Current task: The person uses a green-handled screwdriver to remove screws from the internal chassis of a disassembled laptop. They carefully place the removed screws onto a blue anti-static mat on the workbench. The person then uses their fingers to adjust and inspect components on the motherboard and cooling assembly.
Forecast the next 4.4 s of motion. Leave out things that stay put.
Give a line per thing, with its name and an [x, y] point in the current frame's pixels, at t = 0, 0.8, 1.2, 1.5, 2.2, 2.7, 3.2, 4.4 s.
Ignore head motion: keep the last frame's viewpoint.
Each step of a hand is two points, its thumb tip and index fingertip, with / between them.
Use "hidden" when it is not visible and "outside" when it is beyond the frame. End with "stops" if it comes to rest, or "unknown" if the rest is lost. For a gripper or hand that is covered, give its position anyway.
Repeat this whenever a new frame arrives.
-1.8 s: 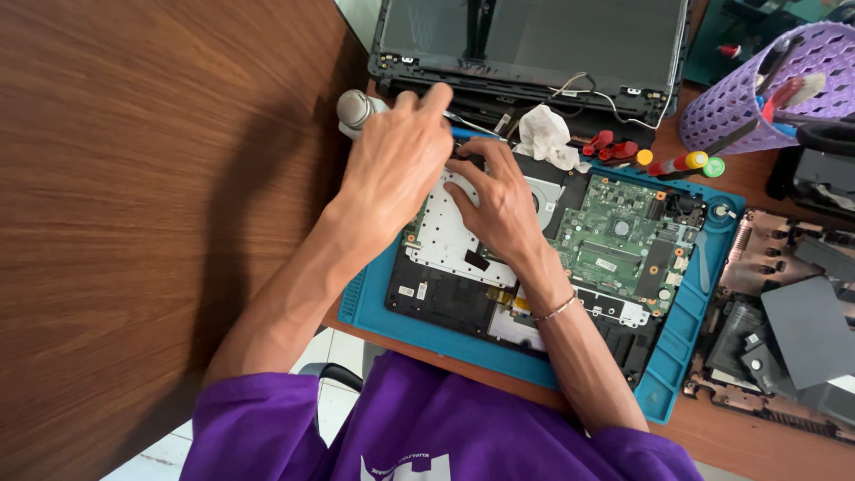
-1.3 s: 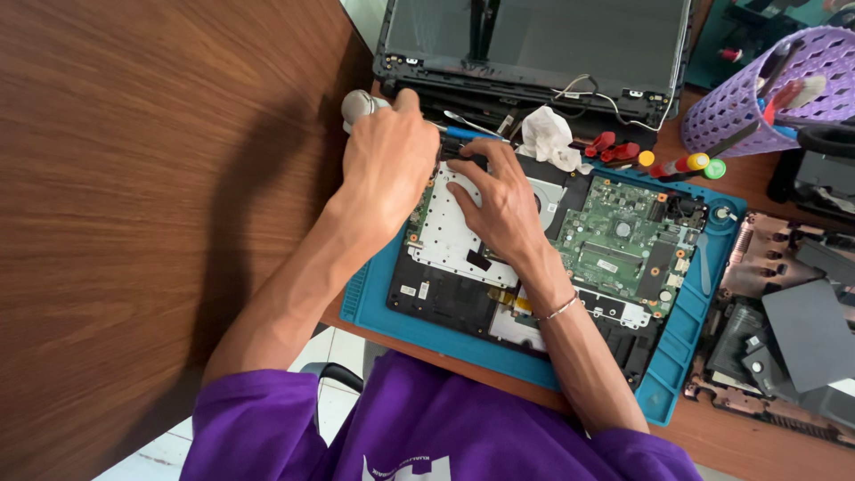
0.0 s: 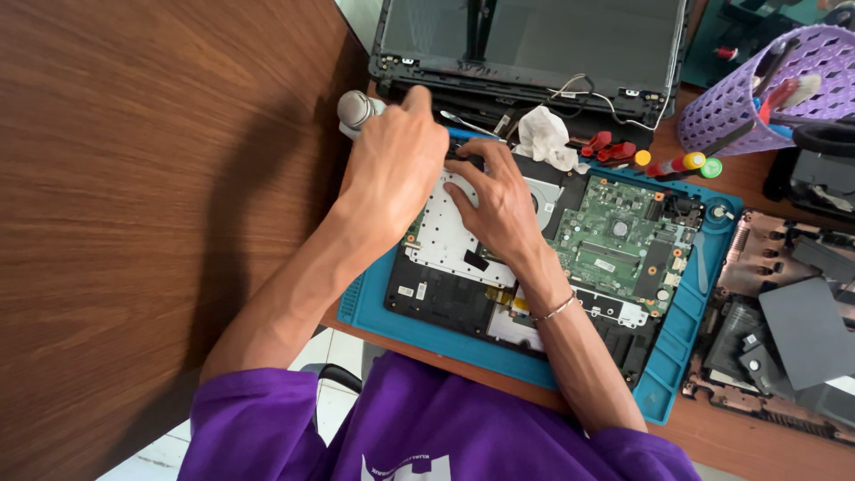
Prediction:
left hand: [413, 149]/[410, 146] [409, 145]/[406, 146] [412, 147]/[410, 146] [395, 144]/[393, 152] [400, 149]/[400, 156] [416, 164]/[414, 162] [406, 160]/[408, 154] [411, 143]/[410, 151]

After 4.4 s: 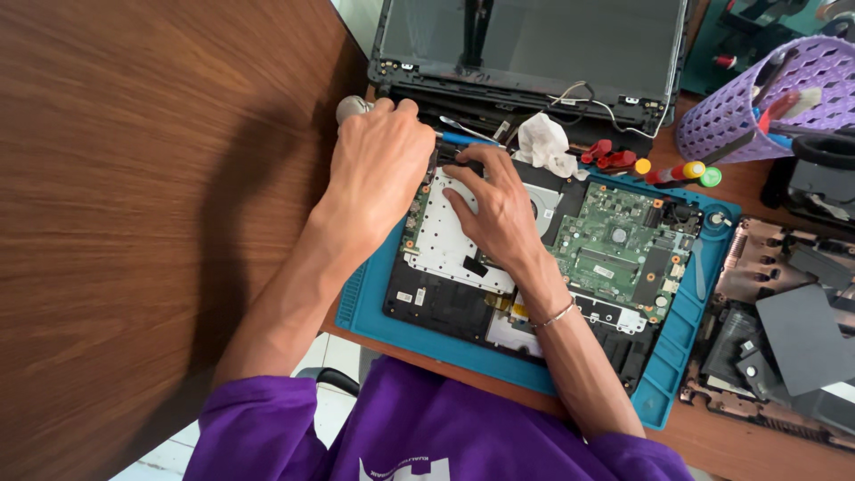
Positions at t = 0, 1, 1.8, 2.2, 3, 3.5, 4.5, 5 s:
green-handled screwdriver: hidden hidden hidden hidden [346, 209] [341, 214] [370, 219] [376, 217]
left hand: [409, 146]/[408, 154] [414, 160]/[414, 152] [426, 154]/[422, 151] [385, 159]/[387, 160] [342, 210]/[332, 216] [338, 217]/[329, 221] [357, 218]/[355, 226] [364, 217]/[362, 222]
right hand: [448, 195]/[446, 171] [448, 194]/[447, 170] [448, 192]/[448, 168] [443, 194]/[439, 155] [437, 197]/[427, 167] [435, 199]/[430, 165] [427, 206]/[430, 199] [426, 209]/[429, 202]

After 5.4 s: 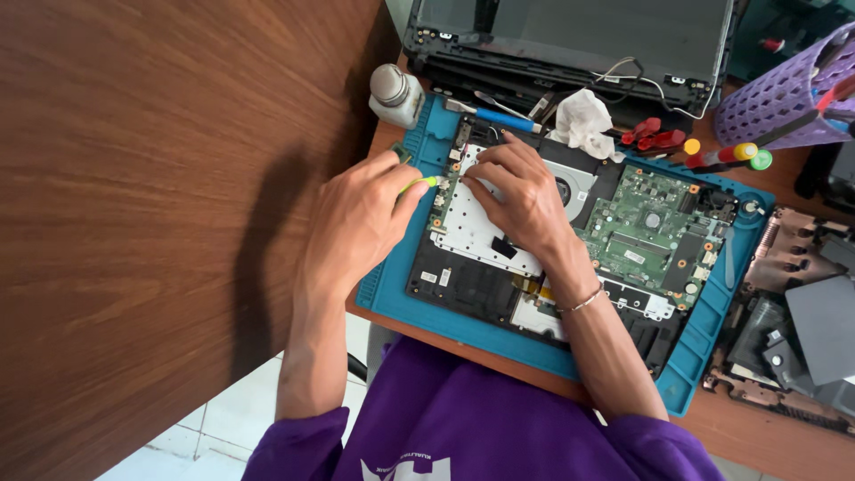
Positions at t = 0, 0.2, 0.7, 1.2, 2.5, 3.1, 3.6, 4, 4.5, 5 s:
green-handled screwdriver: [422, 183] [430, 176] [445, 126] [451, 120] [423, 58] [426, 56] [438, 60] [446, 65] [463, 66] [462, 65]
left hand: [424, 184]/[413, 188] [433, 177]/[423, 177] [444, 126]/[425, 133] [453, 121]/[433, 128] [459, 116]/[434, 116] [441, 107]/[430, 109] [449, 114]/[440, 115] [453, 115]/[450, 107] [463, 118]/[464, 106] [461, 118]/[464, 107]
right hand: [468, 184]/[471, 176] [471, 179]/[474, 169] [477, 172]/[482, 142] stops

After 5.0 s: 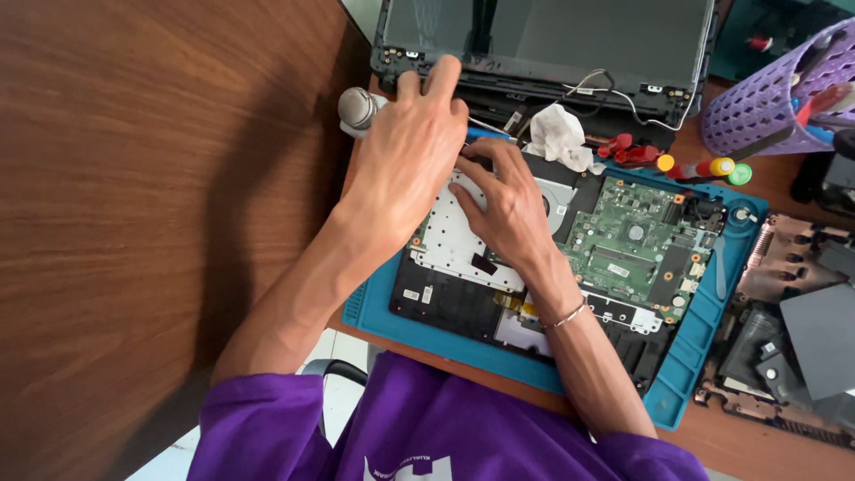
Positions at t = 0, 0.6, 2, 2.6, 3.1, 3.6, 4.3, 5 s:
green-handled screwdriver: [423, 84] hidden hidden hidden hidden [404, 86] stops
left hand: [427, 137]/[430, 125] [416, 128]/[413, 102] [423, 139]/[418, 141] [423, 138]/[418, 130] [413, 144]/[410, 130] [425, 142]/[417, 133] [417, 144]/[410, 134] [425, 147]/[418, 133]

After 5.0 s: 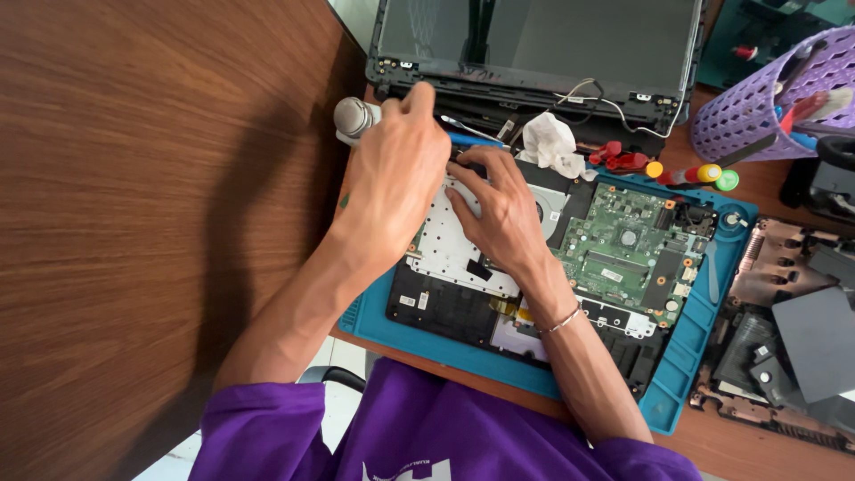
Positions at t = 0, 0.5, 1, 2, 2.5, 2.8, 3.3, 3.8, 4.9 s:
left hand: [420, 153]/[412, 139] [408, 153]/[402, 145] [416, 148]/[411, 121] [419, 141]/[412, 146] [428, 146]/[420, 143] [424, 146]/[416, 141] [422, 155]/[416, 154] [411, 146]/[410, 142] [398, 155]/[396, 162]

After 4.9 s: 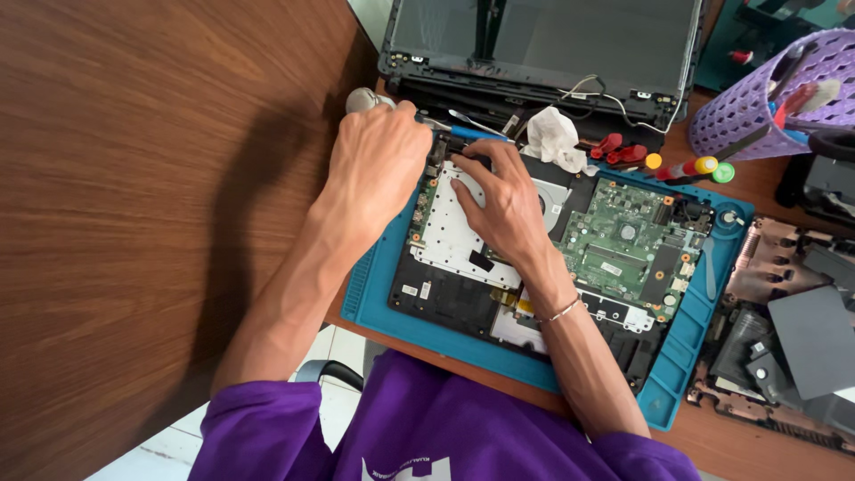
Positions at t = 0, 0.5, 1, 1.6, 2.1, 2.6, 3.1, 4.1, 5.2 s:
left hand: [403, 142]/[401, 148] [412, 159]/[411, 158] [413, 156]/[418, 154] [418, 146]/[415, 151] [421, 138]/[421, 140] [429, 142]/[426, 140] [424, 128]/[418, 138] [423, 130]/[417, 136] [439, 139]/[435, 138]

